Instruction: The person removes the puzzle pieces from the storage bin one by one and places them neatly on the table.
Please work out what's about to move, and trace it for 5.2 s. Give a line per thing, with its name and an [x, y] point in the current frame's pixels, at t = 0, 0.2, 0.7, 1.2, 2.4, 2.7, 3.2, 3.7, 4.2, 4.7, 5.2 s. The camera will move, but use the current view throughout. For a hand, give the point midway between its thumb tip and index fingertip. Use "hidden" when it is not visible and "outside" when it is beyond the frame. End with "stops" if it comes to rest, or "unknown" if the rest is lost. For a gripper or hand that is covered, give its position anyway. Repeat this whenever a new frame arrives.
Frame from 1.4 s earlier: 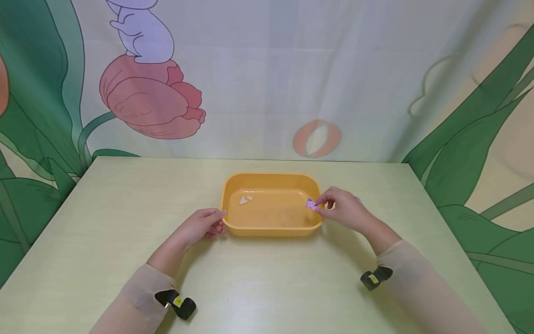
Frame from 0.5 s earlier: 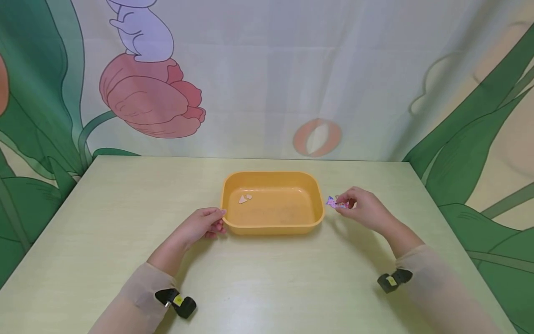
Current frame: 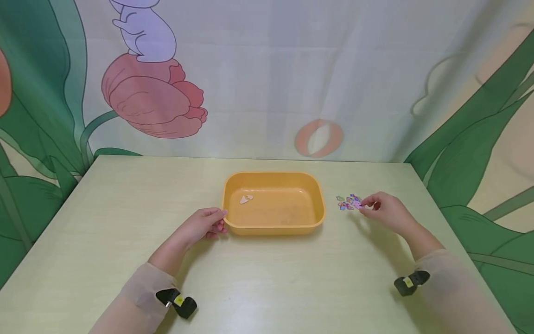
right hand: [353, 205] [355, 207] [354, 208] [354, 208] [319, 187] [307, 185] [285, 179] [263, 182] [252, 184] [252, 197] [254, 202]

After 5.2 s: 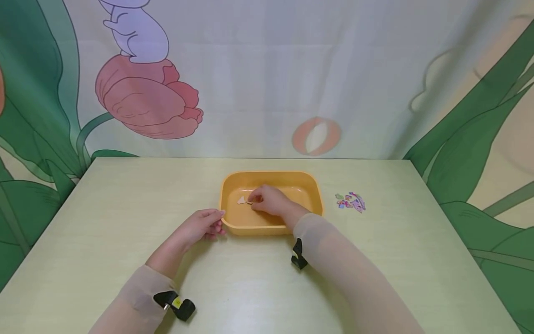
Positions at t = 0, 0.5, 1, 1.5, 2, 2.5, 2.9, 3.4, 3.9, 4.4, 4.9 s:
small purple puzzle piece: [249, 201] [251, 202] [255, 199] [265, 198] [273, 197] [280, 196] [284, 195] [295, 193] [308, 191] [326, 189] [338, 193]
right hand: [252, 202] [252, 199] [256, 195] [267, 195] [275, 193] [282, 193] [285, 192] [295, 191] [307, 189] [323, 186] [333, 191]

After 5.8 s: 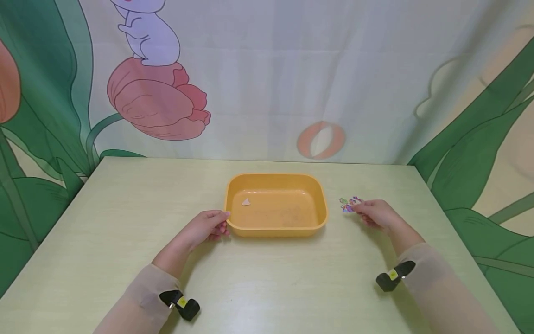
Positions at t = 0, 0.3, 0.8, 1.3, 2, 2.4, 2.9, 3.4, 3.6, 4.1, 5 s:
right hand: [347, 207] [349, 210] [349, 211] [348, 210] [346, 203] [328, 194] [306, 186] [285, 184] [276, 185] [256, 186] [249, 198]

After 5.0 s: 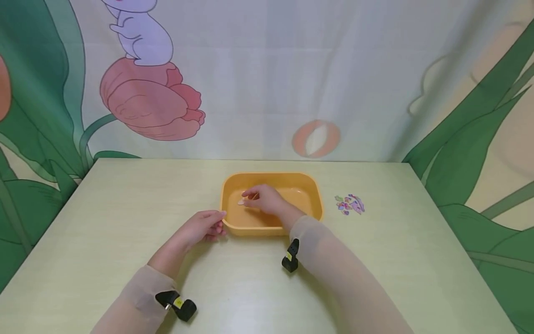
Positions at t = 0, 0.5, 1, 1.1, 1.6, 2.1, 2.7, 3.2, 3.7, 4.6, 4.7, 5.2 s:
triangular puzzle piece: [242, 201] [243, 202] [245, 208] [245, 208] [246, 204] [246, 204] [246, 200] [259, 198] [270, 198] [295, 192] [296, 192] [301, 193]
right hand: [245, 198] [246, 204] [247, 205] [246, 204] [250, 200] [250, 198] [252, 197] [266, 196] [274, 193] [297, 188] [298, 188] [303, 189]

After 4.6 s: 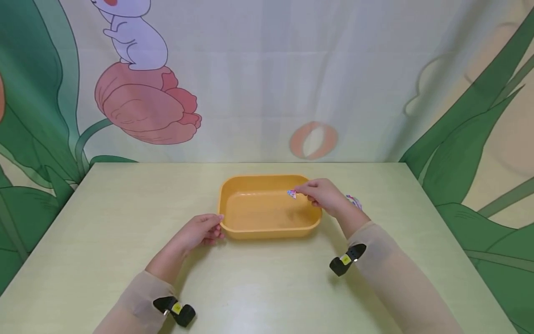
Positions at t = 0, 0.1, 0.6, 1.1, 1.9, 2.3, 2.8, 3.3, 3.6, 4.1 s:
triangular puzzle piece: [292, 194] [294, 194] [299, 195] [304, 195] [321, 196] [336, 200] [345, 206] [352, 209] [352, 211] hidden
right hand: [294, 190] [296, 190] [301, 191] [305, 191] [321, 193] [334, 197] [345, 202] [349, 205] [350, 206] unknown

